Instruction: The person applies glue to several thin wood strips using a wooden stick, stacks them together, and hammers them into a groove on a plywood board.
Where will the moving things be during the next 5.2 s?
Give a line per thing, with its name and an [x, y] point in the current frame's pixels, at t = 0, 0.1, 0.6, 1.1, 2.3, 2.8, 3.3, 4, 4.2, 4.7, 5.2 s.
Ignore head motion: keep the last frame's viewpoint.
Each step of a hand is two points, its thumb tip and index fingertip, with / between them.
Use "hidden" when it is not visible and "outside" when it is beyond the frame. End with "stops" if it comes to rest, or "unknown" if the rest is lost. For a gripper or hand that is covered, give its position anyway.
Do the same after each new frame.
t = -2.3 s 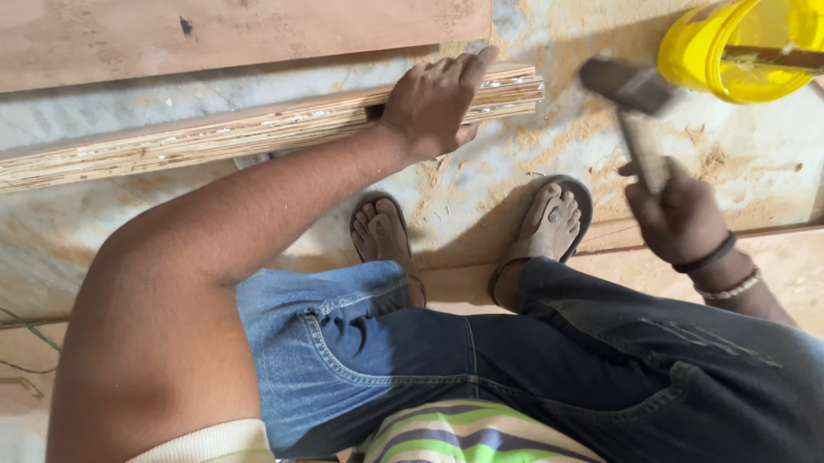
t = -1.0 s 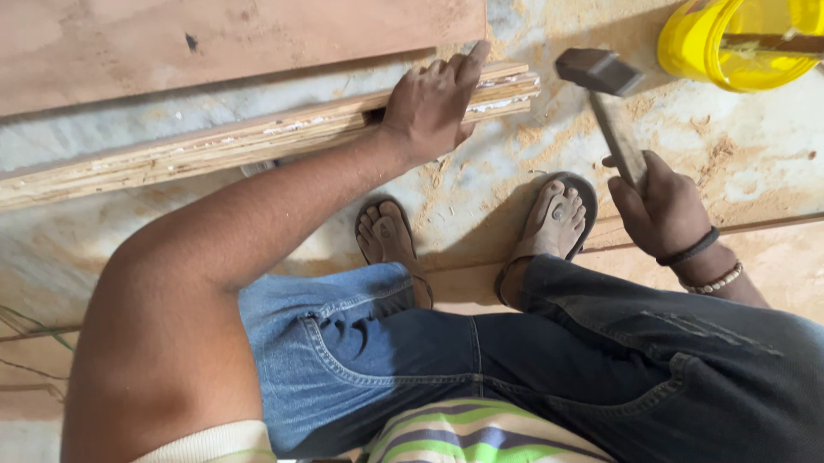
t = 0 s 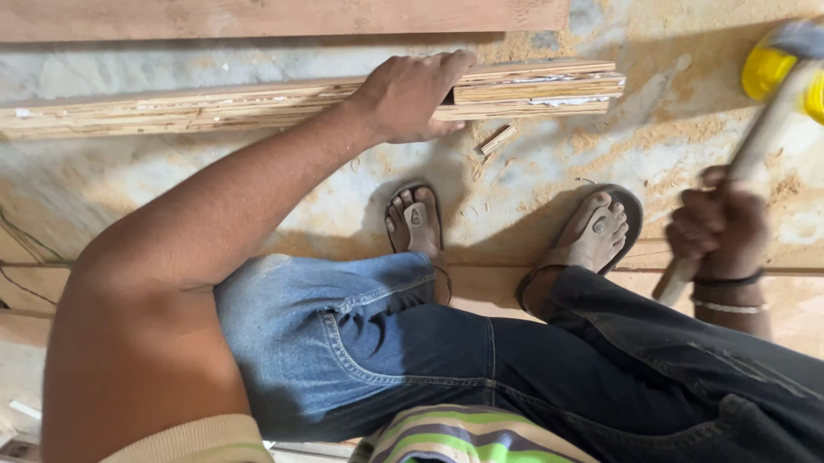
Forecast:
wooden-handled hammer: [754, 144] [661, 156] [662, 156] [706, 146] [705, 140] [722, 100] [660, 29] [656, 35] [708, 56] [693, 142] [795, 128]
thick grooved plywood board: [303, 105] [303, 101] [312, 86] [297, 89] [294, 91] [310, 85] [287, 91] [313, 77] [313, 82] [334, 83] [328, 88]
glued stack of wood strips: [541, 90] [541, 90] [541, 90] [541, 90] [541, 90] [541, 90] [526, 70] stops
left hand: [459, 130]/[463, 57] [457, 125]/[463, 58] [457, 117]/[463, 46] [457, 117]/[465, 35] [432, 122]/[454, 51] [463, 122]/[424, 100] [463, 164]/[422, 75] [484, 150]/[435, 75] [483, 130]/[438, 82] [493, 124]/[464, 96] [490, 123]/[465, 88]
right hand: [726, 186]/[707, 196] [669, 197]/[648, 206] [659, 198]/[637, 212] [696, 187]/[675, 197] [694, 187]/[675, 196] [677, 150]/[683, 157] [609, 56]/[639, 52] [612, 57]/[627, 60] [708, 86]/[676, 98] [718, 174]/[669, 178] [763, 156]/[723, 166]

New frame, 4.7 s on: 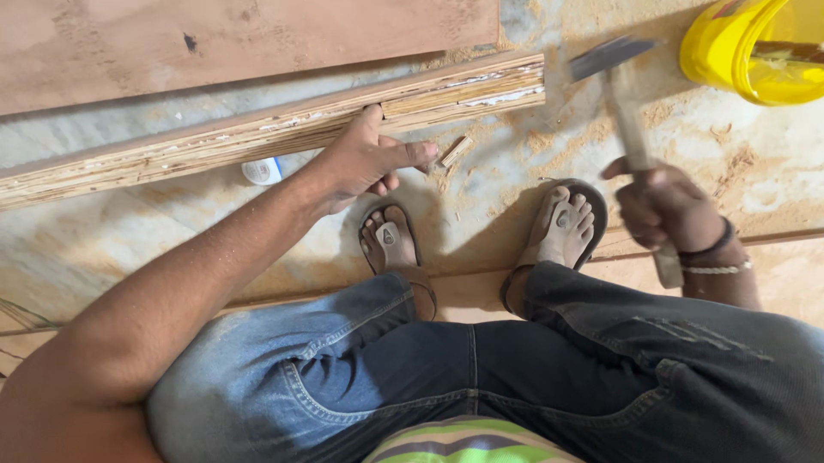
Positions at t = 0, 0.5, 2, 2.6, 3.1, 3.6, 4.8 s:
wooden-handled hammer: [631, 139] [718, 119] [610, 152] [566, 158] [635, 151] [612, 151] [608, 136]
left hand: [431, 153]/[407, 123] [426, 154]/[405, 116] [432, 151]/[418, 136] [431, 163]/[399, 116] [429, 160]/[397, 121] [420, 162]/[393, 113] [431, 191]/[362, 109]
right hand: [657, 168]/[615, 175] [697, 144]/[662, 159] [601, 183]/[599, 169] [552, 188]/[548, 180] [585, 170]/[580, 172] [585, 173]/[585, 162] [600, 135]/[624, 117]

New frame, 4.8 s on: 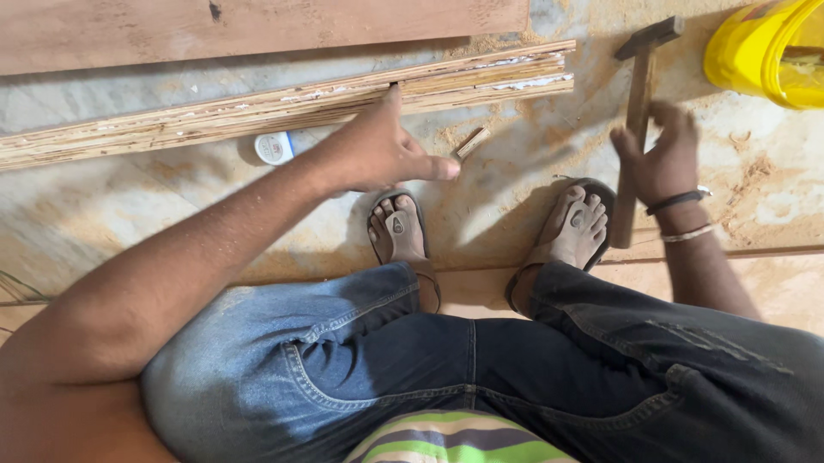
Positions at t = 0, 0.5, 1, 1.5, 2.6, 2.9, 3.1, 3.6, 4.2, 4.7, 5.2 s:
wooden-handled hammer: [636, 122] [570, 54] stops
thick grooved plywood board: [286, 109] [272, 114] [273, 107] [278, 96] [277, 110] [278, 117] [279, 105] [258, 115] [259, 117] [264, 122] [270, 114]
glued stack of wood strips: [482, 77] [482, 77] [479, 81] [475, 77] [477, 87] [479, 96] [476, 89] [470, 92] stops
left hand: [453, 169]/[386, 86] [469, 145]/[424, 102] [457, 154]/[387, 80] [446, 143]/[383, 78] [454, 153]/[399, 83] [420, 128]/[386, 22] [392, 113]/[383, 51] [407, 123]/[380, 45] [391, 106]/[380, 41] [399, 125]/[383, 45] [397, 129]/[381, 45]
right hand: [620, 131]/[645, 114] [564, 66]/[558, 68] [567, 56]/[550, 60] [556, 62]/[542, 66] [567, 75]/[552, 84] [556, 78]/[556, 103] [554, 67]/[544, 78] [545, 74]/[540, 77] [547, 84]/[549, 86] [546, 84]/[548, 90] [541, 87]/[551, 90]

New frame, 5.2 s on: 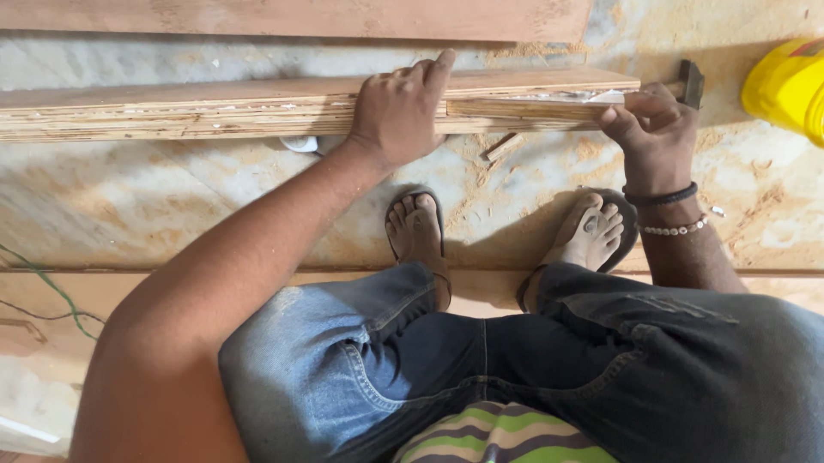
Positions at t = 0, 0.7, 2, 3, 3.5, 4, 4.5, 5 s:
thick grooved plywood board: [317, 108] [316, 113] [330, 114] [353, 91] [363, 80] [349, 80] [359, 94] [356, 88]
glued stack of wood strips: [527, 111] [540, 112] [595, 118] [601, 30] outside [596, 17] [666, 67] [679, 44]
left hand: [441, 132]/[441, 46] [440, 130]/[437, 45] [526, 159]/[448, 108] [529, 154]/[451, 102] [531, 146]/[446, 91] [534, 138]/[449, 81] [542, 135]/[460, 95] [527, 141]/[451, 82]
right hand: [605, 112]/[610, 113] [621, 101]/[605, 101] [618, 120]/[595, 100] [626, 116]/[593, 79] [627, 114]/[598, 66] [642, 106]/[608, 78] [628, 106]/[597, 98] [604, 113]/[588, 89]

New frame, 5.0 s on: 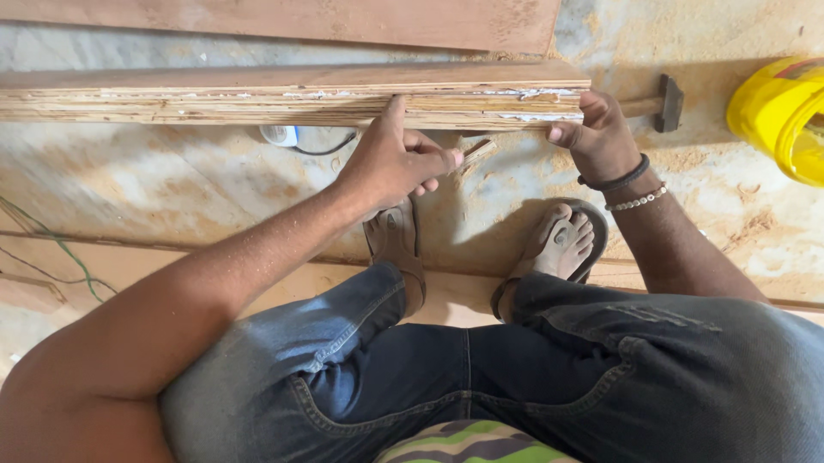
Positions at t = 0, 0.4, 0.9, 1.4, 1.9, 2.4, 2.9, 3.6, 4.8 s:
wooden-handled hammer: [631, 108] [631, 108] [631, 108] [631, 108] [631, 108] [607, 152] [638, 137] [641, 190] [597, 200]
thick grooved plywood board: [296, 99] [304, 84] [314, 72] [298, 92] [283, 112] [277, 109] [276, 130] [280, 108] [273, 105]
glued stack of wood strips: [493, 104] [484, 67] [487, 35] [492, 89] [490, 143] stops
left hand: [456, 160]/[396, 95] [460, 148]/[394, 87] [464, 141]/[399, 80] [453, 161]/[394, 90] [449, 148]/[425, 112] [446, 160]/[394, 96] [472, 97]/[461, 56] [445, 142]/[444, 33] [416, 130]/[408, 68]
right hand: [548, 134]/[540, 107] [547, 131]/[543, 102] [549, 126]/[545, 96] [551, 135]/[548, 103] [601, 135]/[629, 100] [637, 137]/[654, 122] [627, 148]/[685, 93] [666, 196]/[600, 200] [603, 182]/[570, 197]

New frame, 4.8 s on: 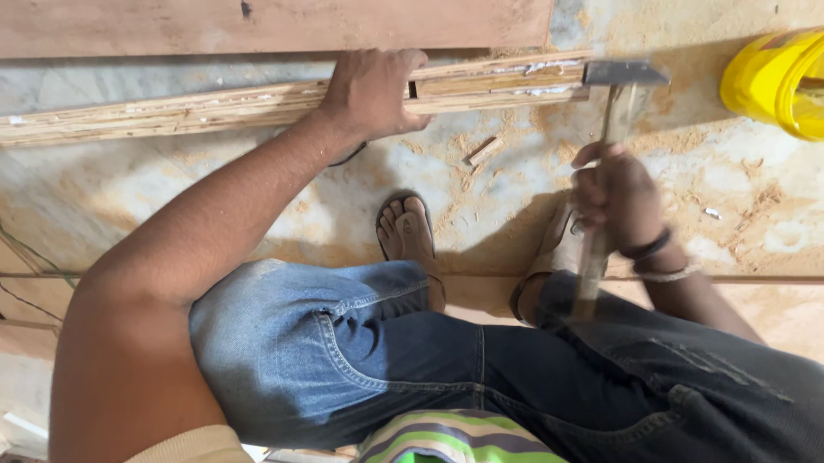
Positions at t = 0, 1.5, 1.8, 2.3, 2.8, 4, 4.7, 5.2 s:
wooden-handled hammer: [612, 161] [676, 139] [678, 142] [619, 158] [666, 133] [625, 139] [674, 151] [703, 139]
left hand: [427, 119]/[416, 61] [426, 120]/[410, 63] [423, 119]/[409, 65] [428, 121]/[417, 63] [439, 124]/[437, 42] [430, 127]/[424, 62] [428, 125]/[421, 64] [427, 125]/[417, 65]
right hand: [614, 149]/[583, 170] [694, 126]/[654, 137] [694, 128]/[650, 140] [628, 148]/[600, 167] [658, 135]/[631, 138] [608, 160]/[617, 139] [704, 134]/[659, 153] [697, 133]/[662, 153]

